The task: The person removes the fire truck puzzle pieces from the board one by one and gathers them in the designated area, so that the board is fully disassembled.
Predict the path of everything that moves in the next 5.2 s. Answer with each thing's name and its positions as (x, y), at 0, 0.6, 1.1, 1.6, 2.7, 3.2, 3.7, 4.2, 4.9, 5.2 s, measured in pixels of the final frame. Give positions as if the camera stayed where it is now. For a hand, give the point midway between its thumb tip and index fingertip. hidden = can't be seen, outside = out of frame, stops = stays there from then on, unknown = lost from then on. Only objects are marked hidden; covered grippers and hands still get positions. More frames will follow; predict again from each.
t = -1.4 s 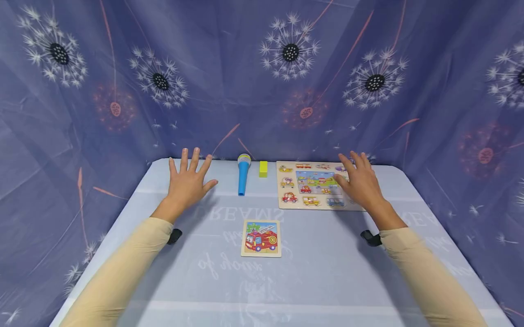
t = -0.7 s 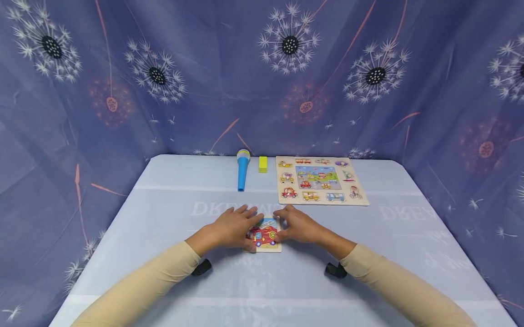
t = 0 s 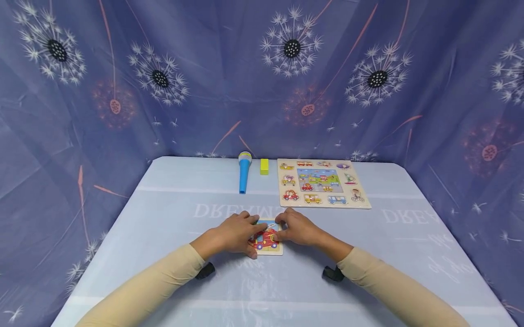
blue sky jigsaw piece with ladder and red tab: (274, 226) (274, 226) (274, 227) (274, 227) (274, 225) (286, 225) (286, 226) (336, 221) stops
right hand: (274, 233) (275, 233) (275, 233) (275, 233) (275, 230) (287, 227) (285, 230) (337, 223) (332, 210) (289, 218)

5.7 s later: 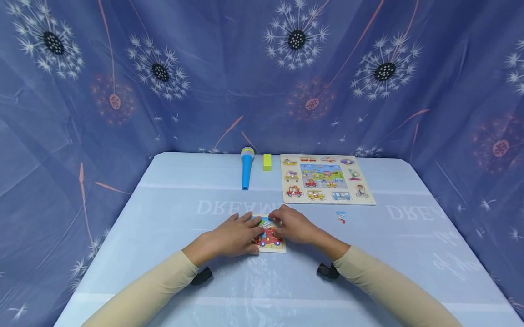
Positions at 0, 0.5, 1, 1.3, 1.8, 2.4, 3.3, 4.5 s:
blue and green jigsaw piece with ladder: (266, 222) (265, 222) (266, 222) (266, 221) (267, 220) (329, 214) stops
right hand: (271, 228) (268, 225) (268, 225) (268, 225) (268, 224) (331, 215) (330, 216) (258, 221)

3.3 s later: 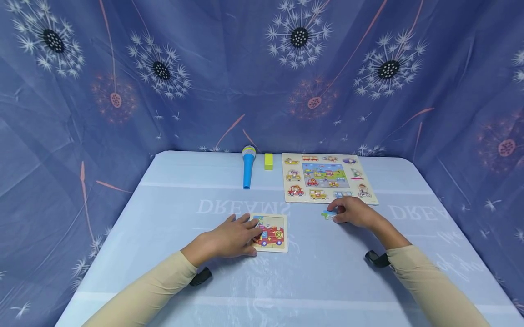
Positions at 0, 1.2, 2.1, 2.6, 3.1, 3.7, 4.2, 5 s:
green tree jigsaw piece: (257, 220) (257, 220) (256, 222) (257, 222) (257, 222) (260, 221) (302, 213) (313, 215)
right hand: (332, 216) (260, 221) (257, 224) (258, 224) (258, 225) (265, 226) (307, 217) (317, 203)

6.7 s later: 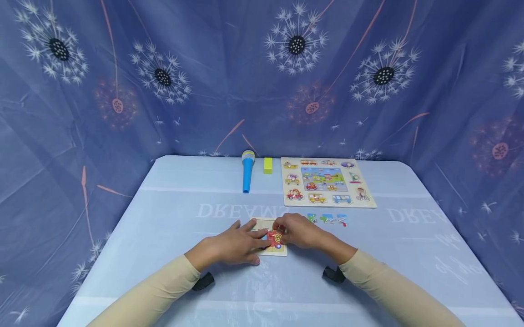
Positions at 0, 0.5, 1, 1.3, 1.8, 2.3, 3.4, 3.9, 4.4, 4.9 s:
red jigsaw piece with yellow hose reel: (277, 237) (278, 237) (343, 233) (346, 233) (346, 232) hidden (347, 231) stops
right hand: (277, 240) (279, 239) (346, 238) (350, 236) (351, 235) (327, 232) (267, 238) stops

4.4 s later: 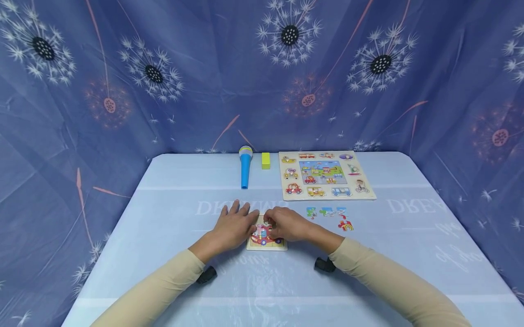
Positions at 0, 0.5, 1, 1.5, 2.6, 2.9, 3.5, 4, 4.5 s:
red jigsaw piece with blue truck window: (267, 230) (266, 230) (265, 230) (278, 223) (332, 227) stops
left hand: (256, 223) (255, 223) (255, 222) (258, 223) (262, 234) (260, 233) (253, 231) stops
right hand: (266, 233) (266, 232) (267, 232) (280, 223) (331, 224) (297, 225) (259, 235) stops

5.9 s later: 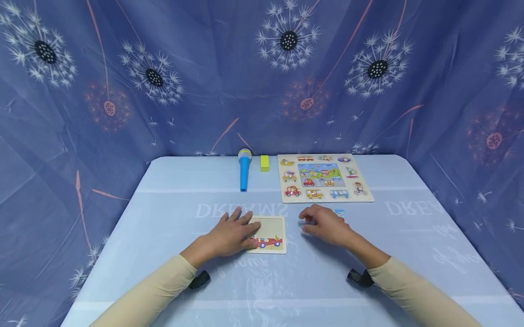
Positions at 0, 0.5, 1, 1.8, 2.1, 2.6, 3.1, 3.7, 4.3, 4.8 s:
jigsaw piece with truck rear wheel: (278, 243) (278, 243) (277, 245) (281, 239) (315, 239) (350, 243) stops
right hand: (301, 227) (275, 248) (277, 250) (282, 244) (317, 243) (351, 248) (346, 241) (296, 237) (268, 249) (269, 253)

